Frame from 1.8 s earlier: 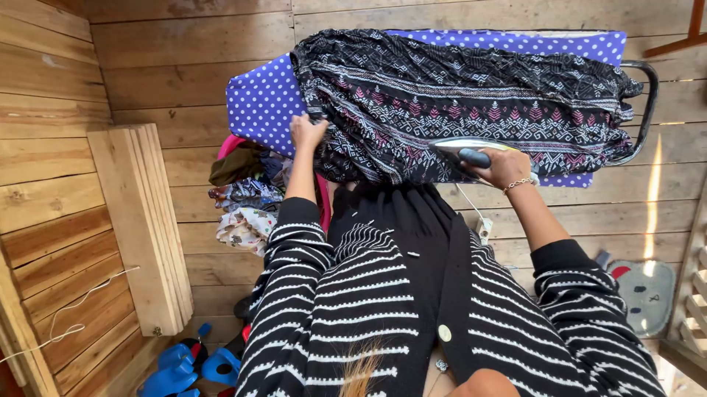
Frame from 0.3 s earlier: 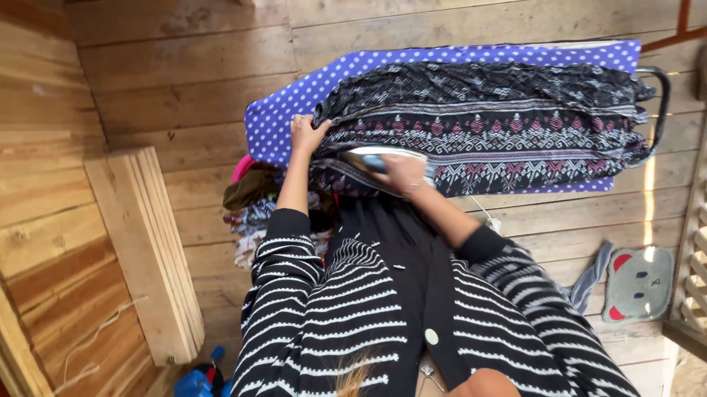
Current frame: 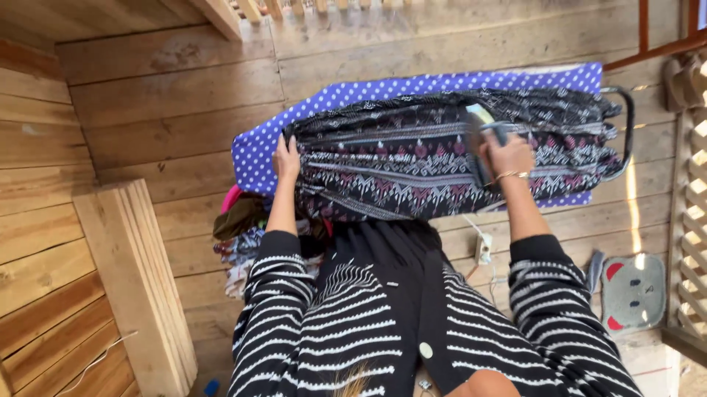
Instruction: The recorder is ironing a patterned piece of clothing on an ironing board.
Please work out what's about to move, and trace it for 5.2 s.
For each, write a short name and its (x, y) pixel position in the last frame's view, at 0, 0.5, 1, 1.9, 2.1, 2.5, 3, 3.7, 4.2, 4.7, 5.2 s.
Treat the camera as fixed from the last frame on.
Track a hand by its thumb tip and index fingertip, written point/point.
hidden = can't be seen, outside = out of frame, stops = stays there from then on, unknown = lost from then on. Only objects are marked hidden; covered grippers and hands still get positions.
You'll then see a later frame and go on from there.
blue and silver clothes iron: (486, 146) (455, 87) (342, 104) (411, 86) (360, 97) (351, 101) (458, 137) (433, 199) (349, 173) (478, 155) (326, 150)
black patterned trousers: (447, 154) (439, 140) (441, 132) (440, 142) (444, 138) (446, 132) (452, 142) (450, 130) stops
left hand: (294, 133)/(281, 129) (283, 125)/(274, 125) (287, 123)/(279, 125) (284, 125)/(283, 130) (287, 127)/(286, 133) (299, 137)/(281, 136) (301, 139)/(284, 140) (295, 153)/(284, 148) (296, 155)/(289, 150) (299, 147)/(293, 147) (304, 146)/(298, 151)
right hand: (482, 130)/(505, 141) (431, 88)/(455, 85) (321, 106)/(349, 106) (396, 102)/(415, 90) (350, 112)/(365, 98) (331, 104)/(361, 101) (446, 139)/(468, 140) (430, 227)/(432, 208) (331, 190)/(344, 176) (473, 141)/(479, 155) (310, 146)/(320, 130)

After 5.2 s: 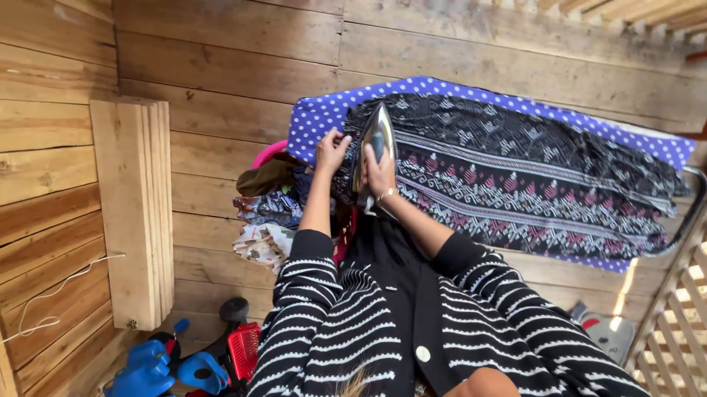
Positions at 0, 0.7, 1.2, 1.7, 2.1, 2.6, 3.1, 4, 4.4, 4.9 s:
blue and silver clothes iron: (378, 152) (375, 132) (420, 153) (424, 114) (429, 124) (512, 147) (414, 189) (589, 253) (507, 206) (576, 124)
black patterned trousers: (503, 174) (507, 169) (505, 172) (506, 168) (511, 177) (512, 180) (513, 175) (509, 183) (488, 165) (481, 168)
left hand: (350, 135)/(342, 137) (349, 132)/(339, 134) (348, 133)/(339, 135) (350, 133)/(342, 134) (350, 135)/(341, 137) (355, 133)/(346, 133) (355, 136)/(345, 137) (358, 132)/(347, 130) (323, 102)/(311, 105) (318, 113)/(304, 118)
right hand: (364, 144)/(378, 129) (365, 116)/(373, 111) (409, 162)/(417, 147) (404, 126)/(423, 118) (415, 124)/(430, 123) (504, 147)/(522, 149) (390, 208)/(397, 192) (593, 240)/(596, 256) (485, 215)/(503, 211) (566, 119)/(586, 123)

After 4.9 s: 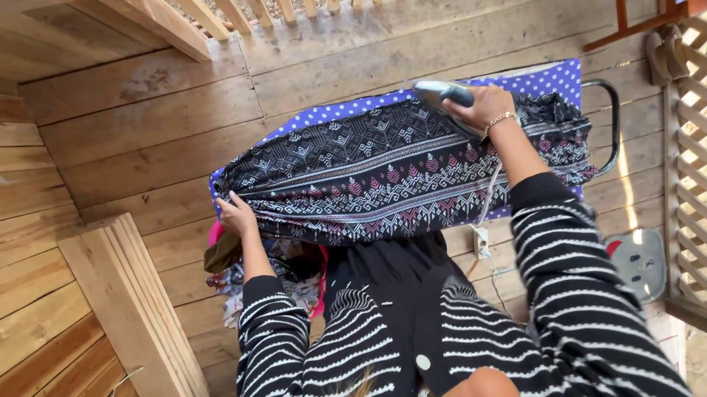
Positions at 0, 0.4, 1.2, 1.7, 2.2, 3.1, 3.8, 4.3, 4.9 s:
blue and silver clothes iron: (455, 105) (401, 124) (445, 110) (420, 226) (523, 186) (630, 162) (637, 175) (576, 168) (576, 168)
black patterned trousers: (403, 171) (406, 171) (404, 170) (397, 163) (408, 162) (406, 151) (403, 192) (362, 183) (374, 174)
left hand: (230, 190)/(221, 198) (230, 191)/(222, 193) (229, 190)/(220, 192) (235, 192)/(213, 197) (325, 207)/(310, 195) (337, 201)/(333, 192) (330, 193)/(320, 172) (220, 148)/(214, 145) (357, 214)/(353, 195)
right hand: (442, 106)/(465, 99) (388, 136)/(406, 122) (440, 93)/(461, 103) (410, 243)/(421, 229) (517, 199)/(522, 184) (640, 143)/(640, 155) (598, 146)/(611, 130) (509, 105)/(515, 100) (517, 179)/(520, 173)

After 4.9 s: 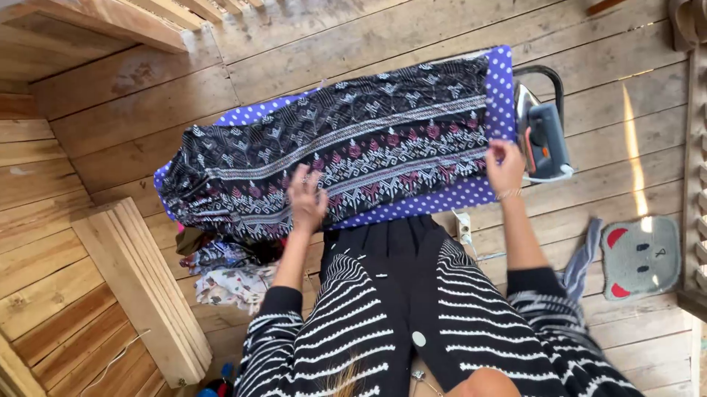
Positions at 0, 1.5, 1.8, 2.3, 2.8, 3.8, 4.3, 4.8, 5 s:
blue and silver clothes iron: (542, 140) (542, 140) (565, 119) (539, 124) (481, 105) (471, 174) (513, 164) (534, 144) (543, 165)
black patterned trousers: (334, 149) (353, 155) (373, 161) stops
left hand: (323, 189)/(316, 170) (356, 205)/(378, 185) (354, 208)/(377, 185) (368, 215)/(342, 171) (375, 217)/(351, 173) (380, 214)/(355, 171) (379, 211)/(359, 171) (351, 194)/(342, 172) (351, 193)/(340, 174)
right hand: (488, 148)/(492, 142) (502, 170)/(507, 152) (559, 117)/(577, 109) (529, 123)/(547, 116) (482, 102)/(495, 98) (455, 189)/(475, 174) (497, 168)/(517, 155) (517, 144)/(544, 137) (529, 177)/(536, 162)

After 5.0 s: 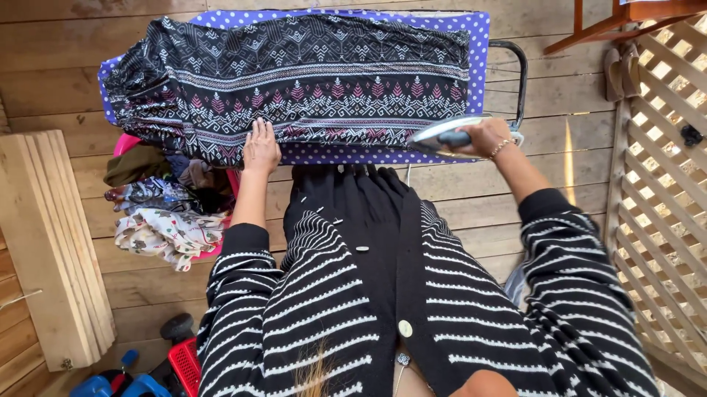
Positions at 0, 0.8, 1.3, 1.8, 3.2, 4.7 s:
blue and silver clothes iron: (462, 139) (421, 148) (350, 132) (474, 107) (448, 157) (348, 148)
black patterned trousers: (289, 86) (289, 86) (289, 86) (306, 78) (303, 89) (319, 95)
left hand: (274, 140)/(267, 118) (273, 138)/(266, 115) (265, 135)/(254, 111) (368, 136)/(381, 125) (271, 151)/(260, 124) (254, 159)/(248, 125)
right hand: (447, 148)/(457, 137) (403, 154)/(423, 147) (329, 139)/(347, 131) (474, 92)/(493, 103) (429, 163)/(446, 155) (329, 162)/(340, 150)

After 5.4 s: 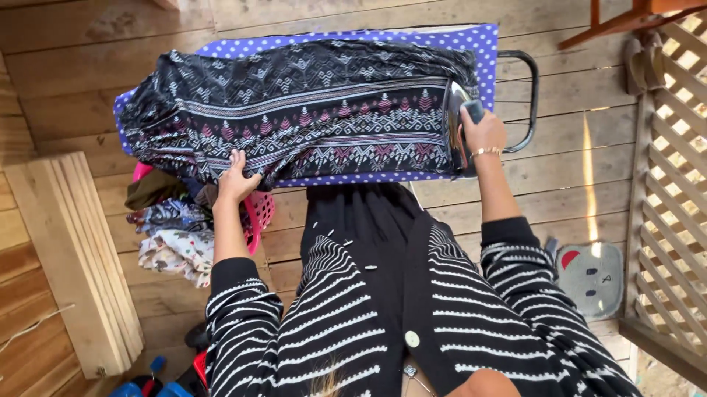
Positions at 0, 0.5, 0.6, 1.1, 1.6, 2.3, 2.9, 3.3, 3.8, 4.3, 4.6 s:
blue and silver clothes iron: (463, 124) (444, 88) (460, 67) (386, 60) (312, 34) (386, 45) (456, 69) (422, 39) (314, 60) (467, 67) (385, 123)
right hand: (457, 108)/(477, 116) (426, 84)/(455, 83) (444, 53)/(471, 62) (360, 64)/(388, 58) (284, 44)/(310, 36) (370, 34)/(391, 49) (435, 80)/(457, 70) (397, 50)/(425, 42) (284, 63)/(310, 63) (464, 44)/(482, 59) (373, 125)/(381, 124)

